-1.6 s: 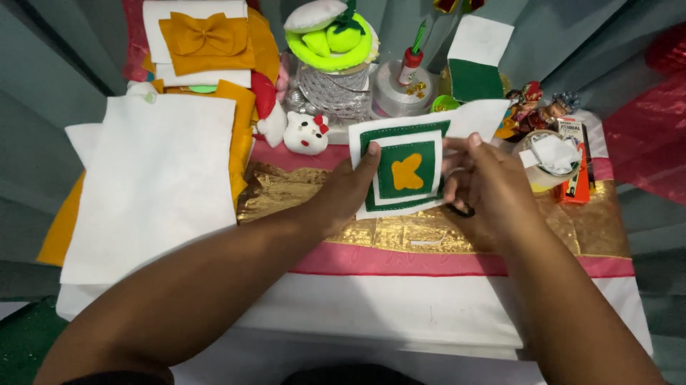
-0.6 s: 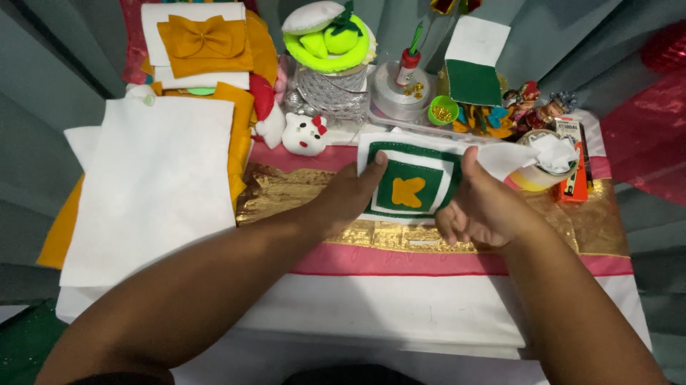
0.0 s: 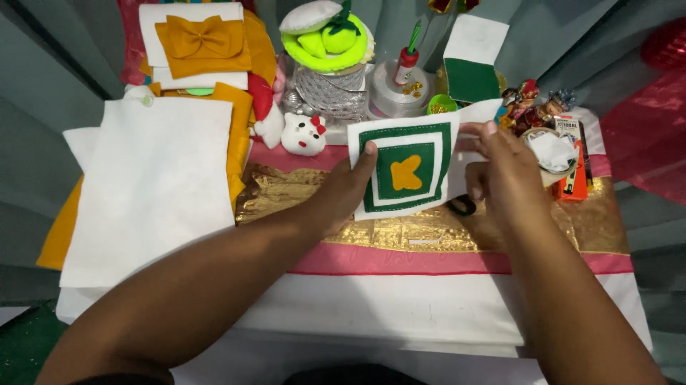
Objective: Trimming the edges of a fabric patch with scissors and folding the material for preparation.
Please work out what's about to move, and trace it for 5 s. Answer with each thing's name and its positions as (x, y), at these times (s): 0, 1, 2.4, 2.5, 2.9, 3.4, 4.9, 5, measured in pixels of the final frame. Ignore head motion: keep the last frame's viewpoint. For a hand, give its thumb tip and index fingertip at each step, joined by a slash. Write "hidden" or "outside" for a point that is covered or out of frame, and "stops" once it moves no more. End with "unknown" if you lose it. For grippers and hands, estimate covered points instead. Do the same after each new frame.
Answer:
white felt patch with green squares and yellow butterfly: (414, 164) (420, 181) (446, 174) (445, 175) (444, 171) (457, 176) (454, 169) (454, 167)
left hand: (375, 137)/(396, 163) (394, 153)/(400, 184) (410, 134)/(389, 174) (404, 134)/(389, 174) (400, 133)/(389, 168) (417, 130)/(404, 169) (422, 130)/(390, 162) (421, 125)/(385, 161)
right hand: (496, 123)/(467, 127) (451, 176)/(404, 164) unknown

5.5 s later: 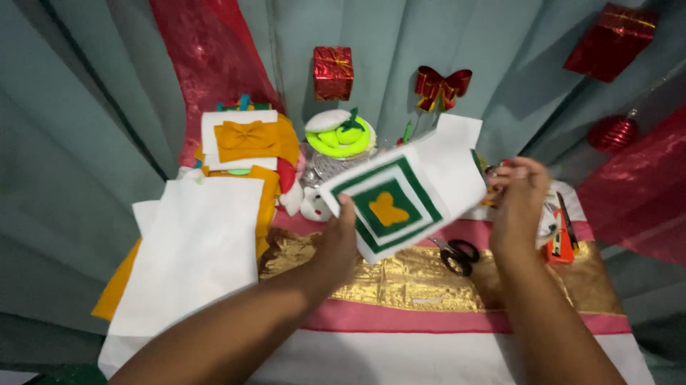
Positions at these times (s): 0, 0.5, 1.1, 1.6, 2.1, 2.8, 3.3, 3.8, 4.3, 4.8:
white felt patch with green squares and yellow butterfly: (405, 197) (434, 187) (406, 230) (404, 233) (410, 246) (406, 247) (403, 250) (402, 246) (404, 243) (402, 240)
left hand: (348, 188)/(371, 204) (361, 199)/(397, 213) (397, 221)/(394, 220) (381, 209)/(382, 209) (370, 206)/(383, 192) (373, 208)/(385, 198) (358, 212)/(368, 212) (388, 216)/(376, 191) (384, 213)/(377, 184) (375, 202)/(371, 182)
right hand: (526, 167)/(519, 161) (433, 214)/(442, 180) (427, 224)/(420, 207) (436, 212)/(428, 201) (447, 209)/(434, 196) (446, 207)/(440, 195) (451, 209)/(447, 211) (450, 208)/(446, 208) (438, 207)/(444, 179) (441, 204)/(447, 182)

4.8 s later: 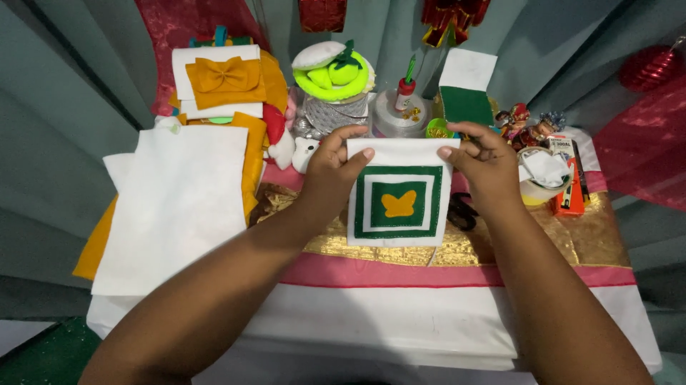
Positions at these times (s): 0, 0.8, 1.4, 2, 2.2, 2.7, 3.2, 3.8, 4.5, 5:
left hand: (371, 150)/(367, 128) (398, 171)/(366, 121) (386, 165)/(370, 128) (386, 169)/(370, 132) (386, 171)/(371, 134) (388, 172)/(374, 136) (385, 165)/(378, 156) (384, 168)/(380, 154) (366, 150)/(366, 133) (370, 146)/(365, 146)
right hand: (444, 152)/(452, 128) (405, 175)/(435, 116) (416, 168)/(436, 120) (450, 168)/(446, 128) (441, 165)/(438, 131) (442, 156)/(435, 126) (440, 149)/(429, 147) (433, 170)/(430, 156) (436, 163)/(434, 148) (444, 152)/(440, 146)

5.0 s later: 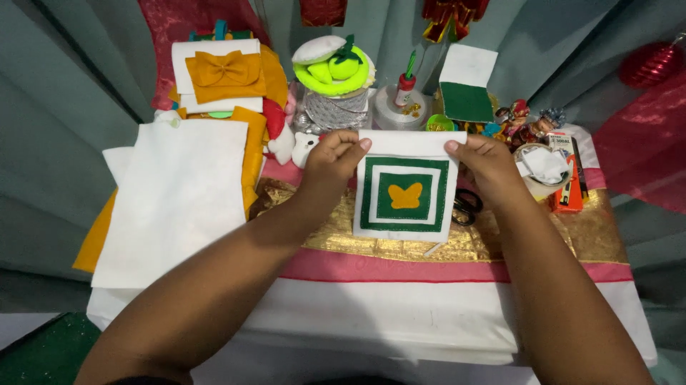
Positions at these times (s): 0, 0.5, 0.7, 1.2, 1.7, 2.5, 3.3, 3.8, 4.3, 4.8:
white felt patch with green squares and yellow butterfly: (406, 186) (404, 182) (403, 182) (392, 210) (382, 215) stops
black-handled scissors: (464, 206) (464, 206) (464, 206) (464, 206) (464, 206) (494, 171) (487, 174) stops
left hand: (370, 140)/(365, 140) (364, 141)/(365, 140) (361, 139)/(364, 135) (371, 183)/(387, 157) (383, 165)/(378, 175) (382, 161)/(381, 167) (382, 160)/(383, 165) (382, 160)/(380, 163) (381, 161)/(386, 164) (381, 160)/(377, 161)
right hand: (444, 147)/(440, 141) (441, 154)/(444, 124) (436, 156)/(443, 124) (446, 179)/(443, 176) (483, 170)/(472, 175) (503, 184)/(483, 166) (500, 189)/(477, 171) (501, 188)/(476, 172) (495, 188)/(475, 171) (497, 185)/(474, 171)

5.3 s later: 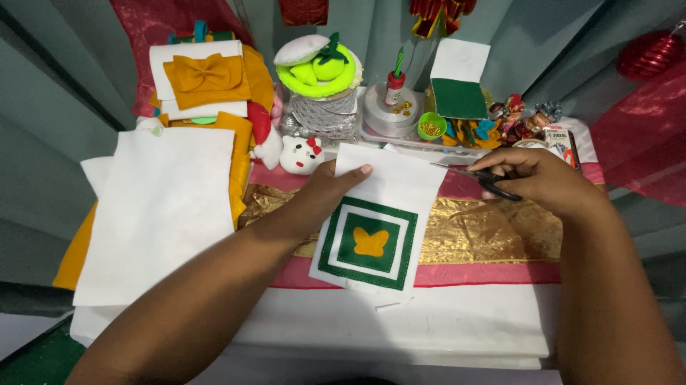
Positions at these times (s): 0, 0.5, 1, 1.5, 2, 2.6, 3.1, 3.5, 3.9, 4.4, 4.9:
black-handled scissors: (477, 178) (477, 178) (476, 180) (474, 178) (474, 178) (469, 182) (466, 180) (467, 180) (463, 185) stops
left hand: (370, 166)/(374, 166) (373, 169)/(374, 173) (375, 170)/(376, 175) (373, 169)/(376, 173) (372, 170)/(373, 173) (374, 171)/(373, 177) (374, 171)/(374, 178) (375, 172)/(375, 179) (379, 178)/(382, 182) stops
right hand: (492, 184)/(471, 170) (493, 188)/(470, 171) (498, 190)/(469, 174) (491, 188)/(468, 172) (488, 187)/(468, 171) (480, 189)/(457, 174) (484, 188)/(462, 171) (483, 189)/(462, 173) (481, 191)/(456, 174) stops

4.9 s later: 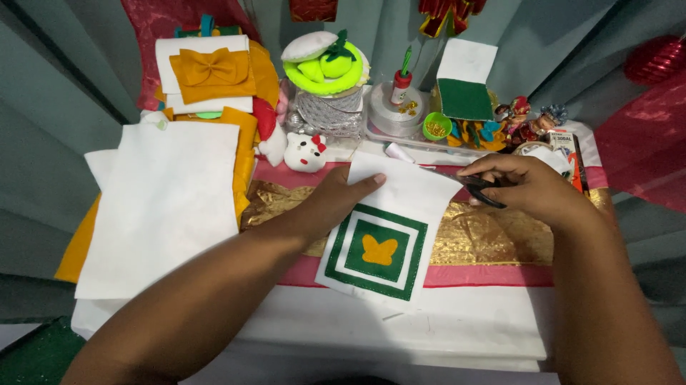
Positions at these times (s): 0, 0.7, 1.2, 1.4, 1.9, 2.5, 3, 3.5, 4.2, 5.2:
white felt patch with green squares and yellow butterfly: (387, 228) (388, 234) (388, 234) (388, 234) (391, 242) stops
black-handled scissors: (466, 184) (458, 187) (457, 185) (458, 185) (453, 191) (450, 189) (451, 188) (443, 193) (443, 191) (469, 173)
left hand: (383, 175)/(389, 182) (389, 180)/(392, 186) (387, 180)/(393, 185) (388, 182)/(393, 185) (393, 188)/(398, 192) (392, 187)/(397, 191) (392, 188)/(396, 189) (395, 194)/(399, 197) (396, 194)/(399, 198) (376, 168)/(394, 171)
right hand: (480, 192)/(461, 177) (477, 199)/(452, 177) (469, 196)/(450, 177) (471, 194)/(452, 177) (468, 205)/(446, 180) (467, 201)/(444, 179) (468, 198)/(444, 179) (449, 210)/(438, 176) (452, 207)/(441, 179) (475, 182)/(458, 157)

